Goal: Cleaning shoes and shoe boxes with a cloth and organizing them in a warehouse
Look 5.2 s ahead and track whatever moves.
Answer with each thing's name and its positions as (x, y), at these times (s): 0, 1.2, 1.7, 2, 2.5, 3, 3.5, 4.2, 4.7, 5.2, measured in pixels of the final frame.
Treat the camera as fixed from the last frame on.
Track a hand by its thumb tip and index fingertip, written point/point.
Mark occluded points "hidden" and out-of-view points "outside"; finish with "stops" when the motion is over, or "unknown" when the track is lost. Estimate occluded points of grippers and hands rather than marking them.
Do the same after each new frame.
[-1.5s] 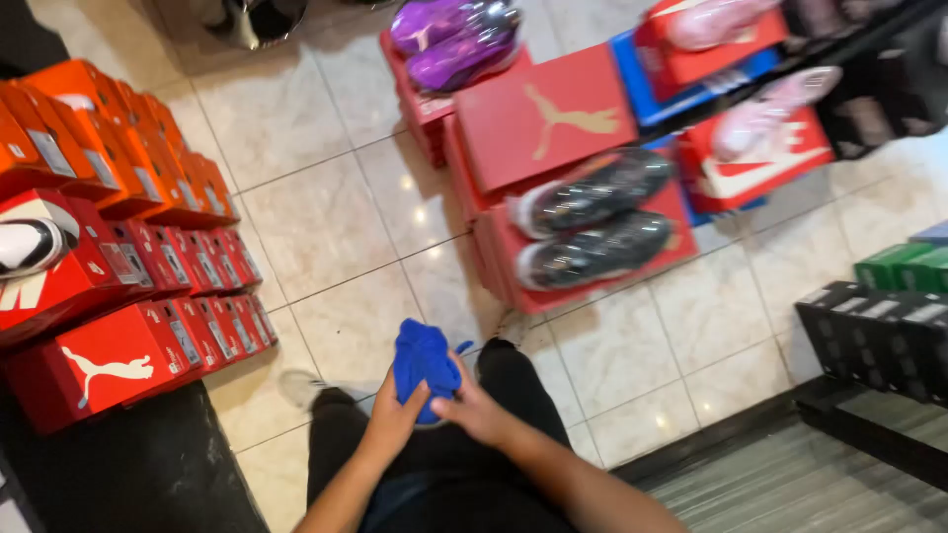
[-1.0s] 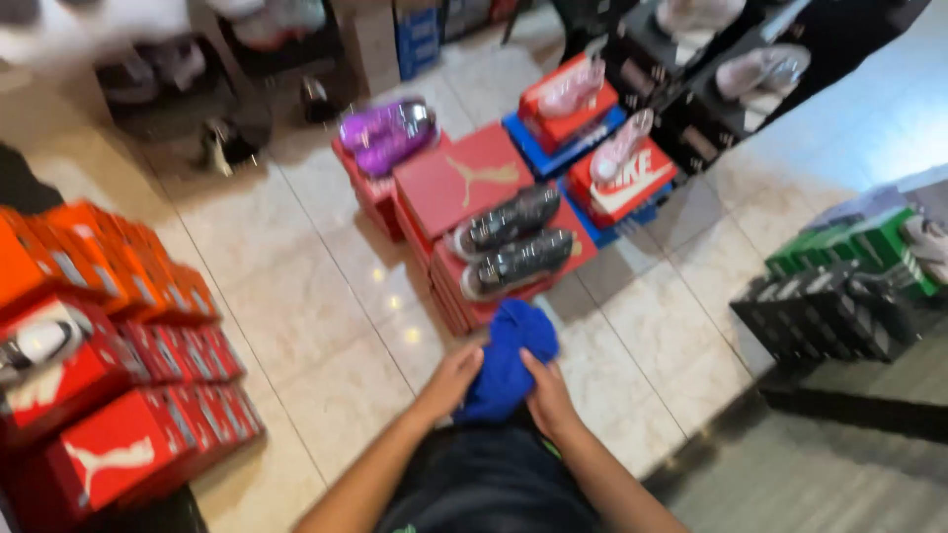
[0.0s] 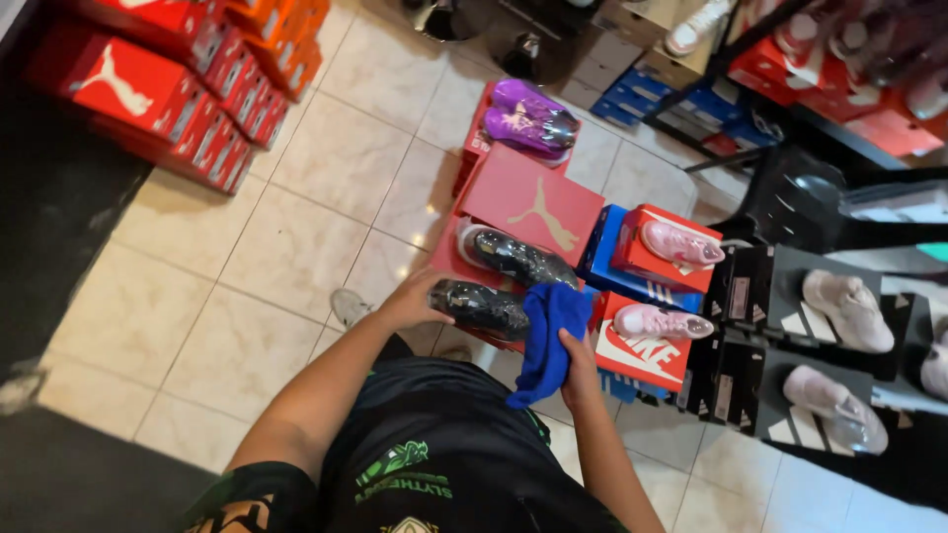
blue cloth: (551, 341) (425, 229) (417, 218) (432, 311) (490, 227) (471, 333) (462, 295) (465, 334) (443, 258) (486, 345)
black plastic-wrapped sneaker: (481, 308) (351, 309) (342, 283) (390, 244) (427, 278) (400, 264) (450, 228) (421, 273) (392, 291) (438, 247)
left hand: (455, 327)/(456, 279) (341, 208)/(407, 236) (332, 188)/(400, 212) (396, 190)/(399, 164) (437, 251)/(437, 177) (365, 177)/(420, 173) (400, 205)/(461, 206) (393, 225)/(437, 236) (376, 220)/(451, 243) (429, 201)/(396, 172)
right hand: (561, 329)/(577, 307) (410, 250)/(447, 218) (402, 240)/(428, 207) (403, 333)/(439, 293) (496, 242)/(491, 177) (459, 370)/(488, 322) (427, 333)/(434, 305) (445, 364)/(474, 321) (412, 311)/(441, 260) (466, 354)/(494, 318)

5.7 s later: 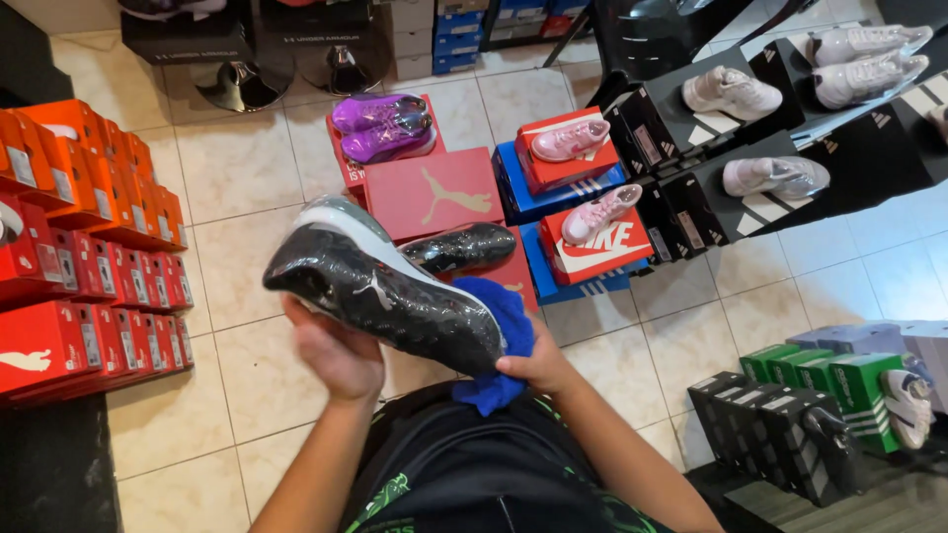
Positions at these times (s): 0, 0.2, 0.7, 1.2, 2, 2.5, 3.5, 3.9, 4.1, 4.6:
blue cloth: (501, 341) (501, 327) (511, 324) (517, 305) (530, 272) (539, 226) (479, 325) (443, 242) (442, 258) (546, 304)
black plastic-wrapped sneaker: (388, 296) (379, 312) (423, 307) (447, 295) (432, 328) stops
black plastic-wrapped sneaker: (459, 249) (459, 249) (459, 249) (459, 249) (452, 249) (444, 211) (465, 251) (402, 327) (398, 320) (385, 372)
left hand: (302, 326)/(292, 283) (237, 314)/(284, 278) (361, 307)/(361, 292) (408, 281)/(395, 293) (428, 251)/(400, 238) (400, 228)/(375, 203) (428, 327)/(372, 271) (436, 350)/(366, 299) (414, 357)/(355, 307) (335, 403)/(348, 401)
right hand: (492, 370)/(491, 304) (497, 346)/(494, 292) (499, 302)/(510, 285) (508, 279)/(523, 267) (522, 243)/(535, 228) (551, 226)/(552, 205) (477, 359)/(476, 348) (452, 333)/(435, 269) (453, 309)/(444, 296) (547, 264)/(480, 216)

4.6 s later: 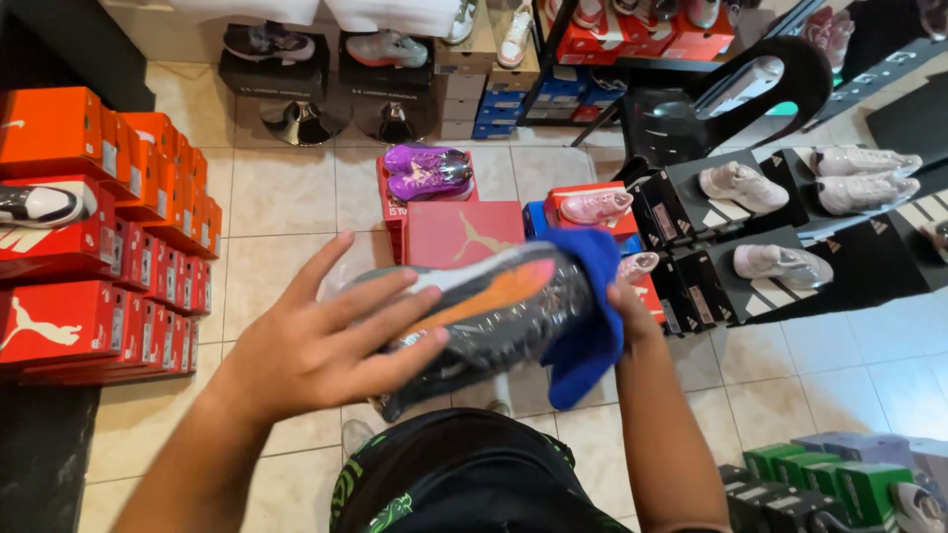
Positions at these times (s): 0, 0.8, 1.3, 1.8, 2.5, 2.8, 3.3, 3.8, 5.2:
blue cloth: (590, 314) (442, 322) (401, 349) (520, 329) (422, 390) (503, 381) (533, 395) (552, 363) (536, 344)
black plastic-wrapped sneaker: (474, 318) (397, 326) (357, 306) (464, 356) (399, 308) (410, 295) (483, 290) (478, 294) (474, 290)
left hand: (418, 350)/(433, 345) (372, 344)/(357, 291) (298, 308)/(314, 272) (361, 265)/(393, 242) (350, 277)/(379, 253) (374, 261)/(313, 269) (332, 279)/(339, 252) (425, 280)/(395, 262) (442, 289)/(413, 288)
right hand: (599, 272)/(537, 236) (438, 360)/(436, 313) (431, 429)/(397, 404) (523, 338)/(500, 318) (464, 465)/(430, 441) (482, 425)/(487, 308) (582, 362)/(552, 317) (561, 305)/(552, 294) (532, 325)/(538, 283)

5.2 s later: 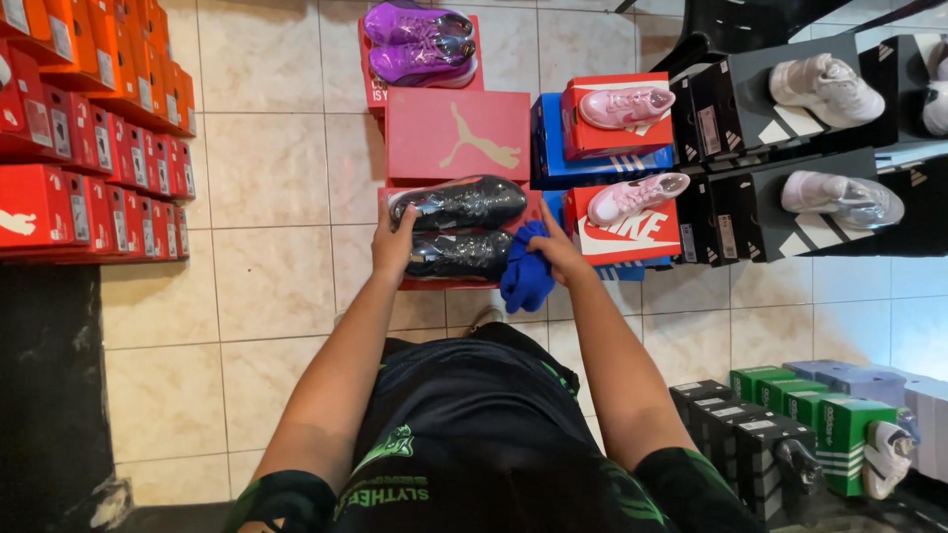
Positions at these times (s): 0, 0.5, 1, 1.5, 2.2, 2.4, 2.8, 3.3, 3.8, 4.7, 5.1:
blue cloth: (526, 269) (512, 268) (351, 286) (230, 299) (85, 214) (53, 216) (29, 218) (19, 223) (68, 233) (264, 330) (409, 326)
black plastic-wrapped sneaker: (452, 255) (430, 261) (191, 323) (37, 300) outside outside outside outside outside stops
black plastic-wrapped sneaker: (459, 204) (435, 204) (232, 240) (103, 240) (5, 164) outside outside outside outside stops
left hand: (417, 204)/(387, 197) (384, 210)/(359, 206) (154, 262)/(141, 256) outside outside outside outside outside outside (221, 295)/(262, 301) (288, 277)/(304, 273)
right hand: (524, 250)/(538, 198) (510, 248)/(510, 195) (340, 265)/(333, 207) (220, 274)/(227, 221) (88, 210)/(96, 165) (61, 213)/(68, 169) (34, 216)/(66, 166) (20, 220)/(41, 171) (76, 237)/(82, 204) (267, 322)/(286, 307) (411, 320)/(437, 303)

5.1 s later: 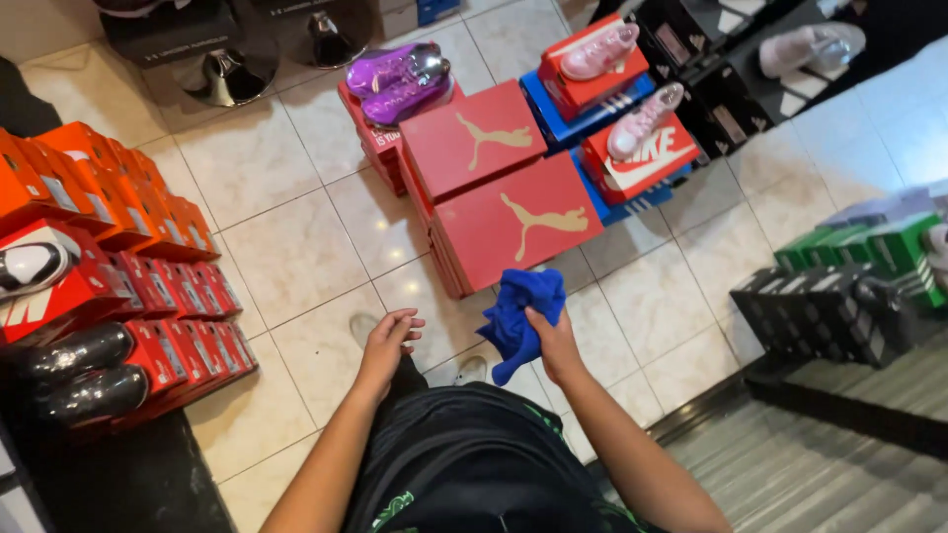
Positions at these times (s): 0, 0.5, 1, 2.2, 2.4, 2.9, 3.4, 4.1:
blue cloth: (523, 315) (495, 251) (524, 198) (464, 125) (421, 133) (449, 113) (409, 115) (428, 77)
left hand: (407, 319)/(415, 311) (420, 217)/(420, 216) (439, 160)/(414, 156) (429, 147)/(401, 145) (432, 157)/(407, 148) (425, 144)/(397, 141) (421, 151)/(396, 147) (428, 145)/(401, 140)
right hand: (525, 308)/(536, 286) (504, 244)/(524, 231) (532, 190)/(562, 183) (431, 117)/(447, 120) (393, 129)/(397, 123) (456, 130)/(440, 112) (403, 136)/(391, 112) (432, 72)/(435, 60)

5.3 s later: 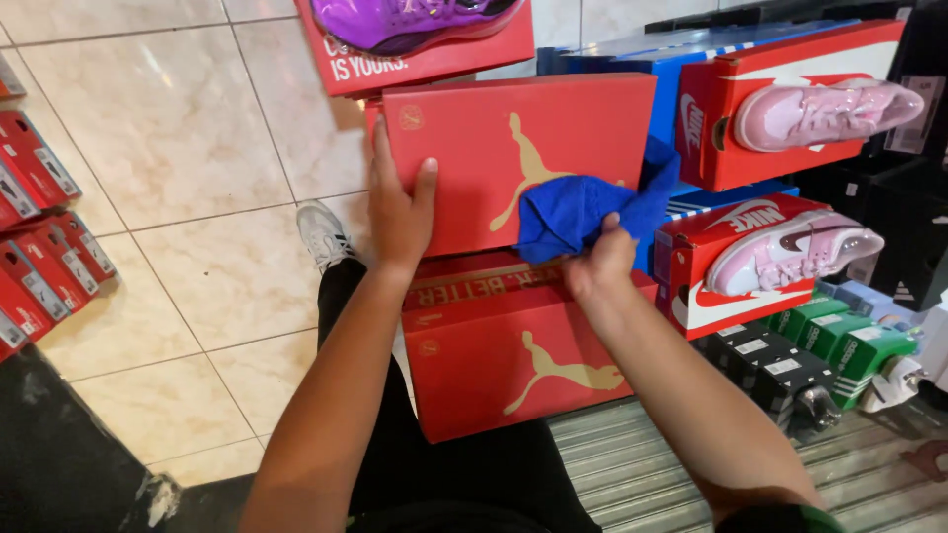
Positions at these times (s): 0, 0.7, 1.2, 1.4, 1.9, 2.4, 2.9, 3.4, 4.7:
blue cloth: (590, 212) (443, 321) (663, 234) (752, 252) (568, 313) (575, 283) (607, 295) (689, 266) outside
red Puma shoe box with gold logo: (515, 163) (509, 176) (503, 179) (527, 190) (510, 245) (510, 242) (520, 252) (519, 187) outside
left hand: (430, 161)/(379, 116) (417, 171)/(377, 117) (412, 174)/(376, 130) (411, 209)/(374, 162) (473, 431)/(425, 381) (474, 423)/(415, 381) (472, 416)/(415, 356) (407, 126)/(375, 93) outside
right hand: (610, 206)/(618, 205) (486, 286)/(474, 300) (701, 279)/(701, 278) (797, 326)/(795, 343) (538, 319)/(522, 268) (575, 295)/(550, 280) (596, 289)/(568, 263) (669, 184)/(671, 167) outside/(357, 478)

